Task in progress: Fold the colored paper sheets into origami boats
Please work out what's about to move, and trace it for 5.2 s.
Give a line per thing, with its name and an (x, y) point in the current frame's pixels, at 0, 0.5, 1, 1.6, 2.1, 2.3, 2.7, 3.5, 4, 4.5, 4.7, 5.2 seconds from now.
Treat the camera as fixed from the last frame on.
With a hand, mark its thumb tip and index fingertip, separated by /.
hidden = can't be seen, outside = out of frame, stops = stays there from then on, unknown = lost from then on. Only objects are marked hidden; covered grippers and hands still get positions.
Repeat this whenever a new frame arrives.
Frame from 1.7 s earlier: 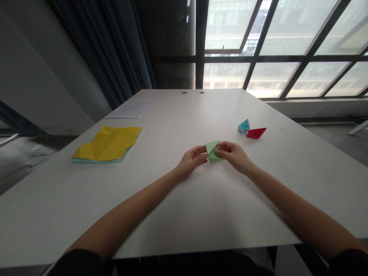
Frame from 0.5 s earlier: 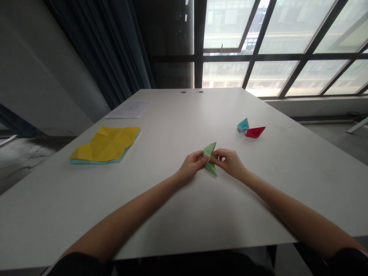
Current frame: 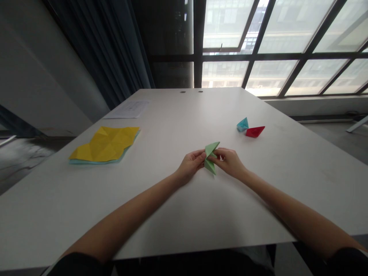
green origami boat: (210, 157) (207, 158) (206, 157) (208, 164) (206, 156) (207, 155) (207, 158) (206, 159) (203, 162) (198, 155) (198, 154) (199, 147)
left hand: (207, 154)/(213, 151) (207, 156)/(211, 153) (206, 155)/(207, 153) (211, 161)/(212, 159) (205, 157)/(205, 157) (203, 155)/(204, 155) (207, 159)/(205, 159) (205, 157)/(203, 162) (206, 157)/(203, 162) (197, 145)/(198, 151) (196, 145)/(197, 149) (194, 140)/(194, 144)
right hand: (209, 158)/(214, 162) (209, 160)/(211, 164) (208, 158)/(208, 160) (210, 156)/(211, 145) (212, 154)/(212, 151) (213, 153)/(213, 151) (213, 156)/(212, 154) (210, 157)/(209, 159) (210, 156)/(209, 157) (198, 173)/(197, 172) (197, 173)/(198, 171) (208, 161)/(207, 159)

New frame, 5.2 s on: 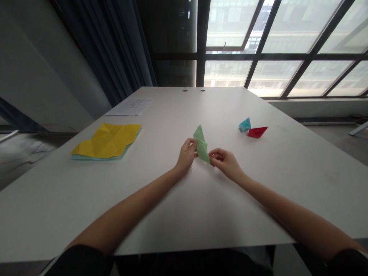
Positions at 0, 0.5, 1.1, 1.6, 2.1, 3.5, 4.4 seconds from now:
green origami boat: (201, 146) (210, 154) (207, 156) (206, 156) (204, 157) (207, 159) (210, 156)
left hand: (197, 139)/(197, 143) (201, 151)/(202, 150) (201, 159)/(203, 154) (202, 161)/(203, 154) (203, 162)/(202, 155) (200, 158)/(203, 159) (201, 150)/(200, 141)
right hand: (211, 160)/(209, 157) (223, 153)/(217, 154) (210, 161)/(205, 149) (211, 157)/(206, 149) (210, 159)/(207, 159) (213, 157)/(211, 159) (226, 144)/(222, 140)

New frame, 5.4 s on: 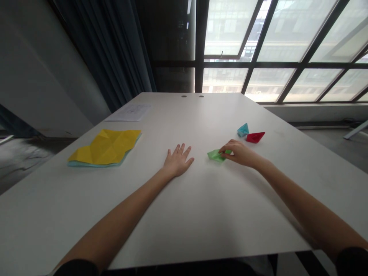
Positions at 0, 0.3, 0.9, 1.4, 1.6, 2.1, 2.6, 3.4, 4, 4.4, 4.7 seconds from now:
green origami boat: (218, 156) (256, 148) (259, 146) (263, 146) stops
yellow paper sheet: (106, 147) (106, 147) (106, 147) (106, 147) (106, 147) (103, 146) (133, 150) (196, 159) (208, 158) (208, 158) (209, 166)
right hand: (223, 155)/(220, 155) (258, 147)/(257, 148) (262, 143)/(260, 141) (223, 163)/(218, 146) (222, 167)/(216, 152) unknown

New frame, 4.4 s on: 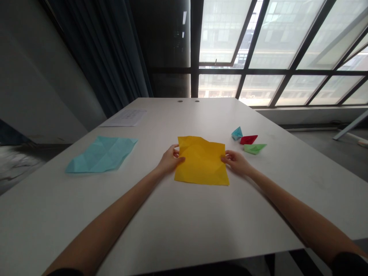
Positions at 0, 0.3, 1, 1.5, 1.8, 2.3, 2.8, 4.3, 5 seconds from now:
yellow paper sheet: (202, 161) (203, 169) (206, 173) (206, 174) (204, 174) (204, 173) (200, 178) (210, 182) (210, 176)
left hand: (184, 158)/(180, 147) (182, 160)/(185, 160) (197, 173)/(203, 164) (203, 177)/(204, 165) (203, 180)/(198, 163) (203, 180)/(188, 163) (202, 167)/(196, 165) (203, 168)/(204, 164) (203, 161)/(202, 168)
right hand: (222, 159)/(219, 156) (226, 160)/(221, 159) (221, 168)/(215, 161) (212, 173)/(205, 164) (213, 176)/(207, 161) (219, 176)/(214, 158) (216, 172)/(215, 150) (214, 164)/(211, 161) (213, 162)/(212, 164)

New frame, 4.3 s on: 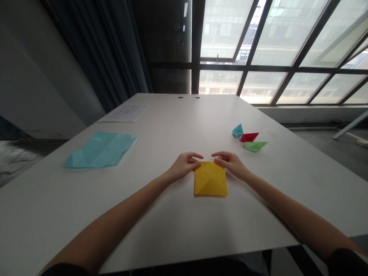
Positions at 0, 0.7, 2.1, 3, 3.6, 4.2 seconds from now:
yellow paper sheet: (210, 179) (210, 172) (209, 170) (211, 157) (203, 167) (201, 157)
left hand: (203, 165)/(204, 161) (203, 158)/(202, 165) (197, 151)/(192, 145) (187, 153)/(189, 145) (181, 148)/(181, 145) (179, 152)/(180, 147)
right hand: (214, 161)/(211, 158) (213, 159)/(212, 161) (216, 158)/(223, 161) (227, 147)/(228, 150) (221, 155)/(222, 147) (226, 157)/(227, 154)

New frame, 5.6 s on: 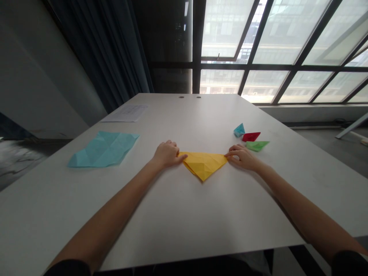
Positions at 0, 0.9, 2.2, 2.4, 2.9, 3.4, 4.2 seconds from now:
yellow paper sheet: (203, 163) (204, 166) (203, 166) (203, 165) (200, 164) (205, 153) (203, 166)
left hand: (184, 156)/(179, 156) (208, 181)/(203, 155) unknown
right hand: (229, 158)/(225, 157) (213, 169)/(206, 158) (227, 174)/(226, 155) (225, 169)/(224, 152) (224, 167)/(218, 161) (224, 156)/(221, 150) (226, 162)/(223, 155)

